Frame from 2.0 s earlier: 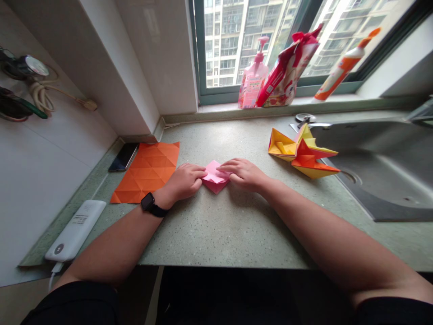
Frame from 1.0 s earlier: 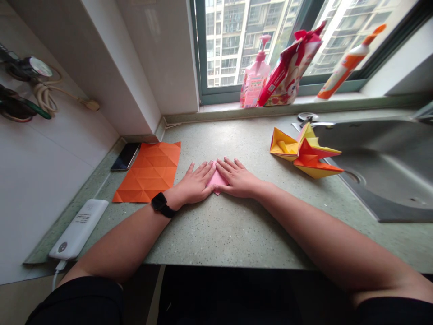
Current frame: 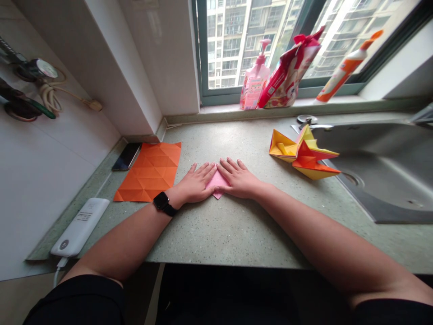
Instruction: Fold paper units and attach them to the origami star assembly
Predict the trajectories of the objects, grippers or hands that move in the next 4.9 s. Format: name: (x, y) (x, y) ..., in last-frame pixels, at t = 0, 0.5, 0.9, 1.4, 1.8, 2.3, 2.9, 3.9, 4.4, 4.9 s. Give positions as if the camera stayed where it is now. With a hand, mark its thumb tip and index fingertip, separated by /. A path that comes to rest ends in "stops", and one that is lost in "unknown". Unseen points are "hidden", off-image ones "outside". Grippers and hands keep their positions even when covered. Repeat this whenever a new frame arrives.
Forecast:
right hand: (213, 189)/(213, 165) (214, 189)/(214, 166) (217, 188)/(219, 165) (220, 180)/(219, 162) (215, 185)/(212, 168) (213, 187)/(209, 168) (213, 186)/(209, 169) (226, 174)/(219, 166) (225, 181)/(218, 183) (228, 180)/(222, 183)

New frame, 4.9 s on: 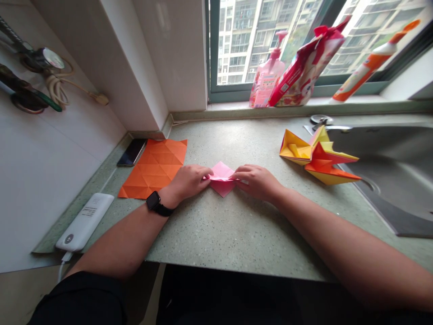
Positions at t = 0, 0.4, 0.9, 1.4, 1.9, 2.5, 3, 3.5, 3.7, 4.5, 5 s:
left hand: (209, 180)/(211, 179) (210, 179)/(212, 171) (212, 178)/(212, 172) (215, 180)/(226, 180) (215, 183)/(222, 186) (215, 184)/(222, 185) (222, 190)/(227, 185) (212, 186)/(208, 186) (206, 178)/(199, 183) (219, 187)/(220, 186) (206, 181)/(204, 186)
right hand: (235, 181)/(229, 184) (235, 179)/(233, 177) (234, 176)/(231, 172) (233, 173)/(229, 170) (228, 187)/(224, 186) (244, 182)/(248, 187) (230, 184)/(225, 185) (231, 183)/(227, 187) (231, 184)/(227, 187) (237, 182)/(238, 189) unknown

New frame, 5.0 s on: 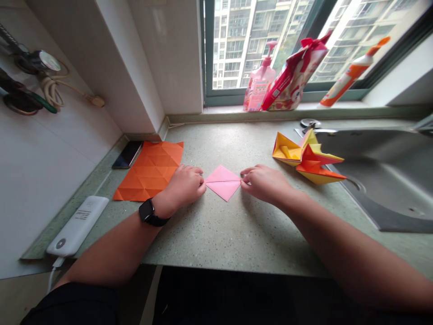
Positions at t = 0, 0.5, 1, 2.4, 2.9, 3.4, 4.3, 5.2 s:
pink folded origami paper: (223, 182) (224, 183) (223, 184) (218, 171) (217, 158) (221, 190) (220, 179) (220, 183)
left hand: (202, 182)/(200, 187) (217, 197)/(222, 185) (216, 199)/(222, 183) (211, 170)/(208, 162) (208, 163)/(207, 162) (216, 176)/(214, 176) (215, 188)/(216, 185) (216, 185)/(212, 190)

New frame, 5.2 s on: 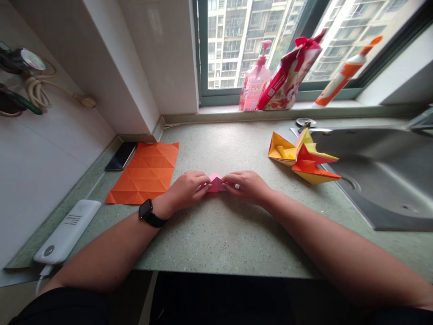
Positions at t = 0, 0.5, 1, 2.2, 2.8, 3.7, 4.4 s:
left hand: (211, 186)/(207, 191) (209, 181)/(206, 181) (215, 187)/(221, 188) (219, 198)/(217, 193) (215, 196)/(216, 194) unknown
right hand: (223, 185)/(225, 190) (222, 181)/(221, 178) (222, 178)/(221, 176) (232, 182)/(229, 161) (224, 183)/(217, 177) stops

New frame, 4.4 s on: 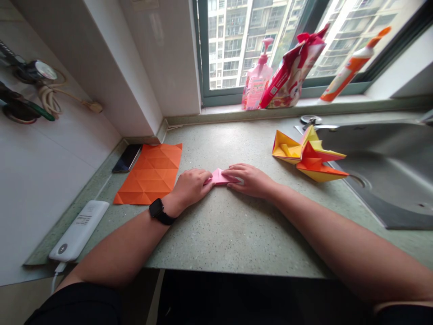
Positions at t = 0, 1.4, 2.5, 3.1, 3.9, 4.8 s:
left hand: (212, 183)/(209, 182) (217, 182)/(221, 165) (215, 180)/(218, 170) (219, 182)/(222, 179) (222, 193)/(222, 174) (211, 176)/(214, 165)
right hand: (227, 186)/(221, 178) (230, 177)/(224, 166) (225, 178)/(220, 170) (224, 178)/(222, 178) (224, 189)/(221, 177) (223, 193)/(220, 175)

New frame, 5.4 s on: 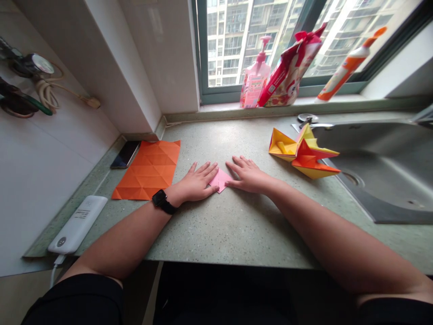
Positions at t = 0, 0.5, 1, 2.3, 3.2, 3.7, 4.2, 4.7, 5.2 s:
pink folded origami paper: (220, 181) (220, 180) (219, 179) (217, 173) (221, 158) (225, 152) (213, 167) (220, 172) (226, 175)
left hand: (219, 188)/(221, 169) (218, 184)/(222, 170) (212, 176)/(211, 164) (215, 178)/(213, 179) (197, 160)/(195, 161) (198, 161)/(193, 155) (211, 179)/(212, 174) (212, 175)/(211, 176) (214, 177)/(213, 178)
right hand: (224, 184)/(224, 165) (221, 180)/(220, 164) (222, 180)/(220, 169) (222, 176)/(223, 178) (244, 150)/(243, 152) (248, 147)/(248, 150) (233, 164)/(231, 166) (222, 175)/(221, 172) (224, 173)/(223, 176)

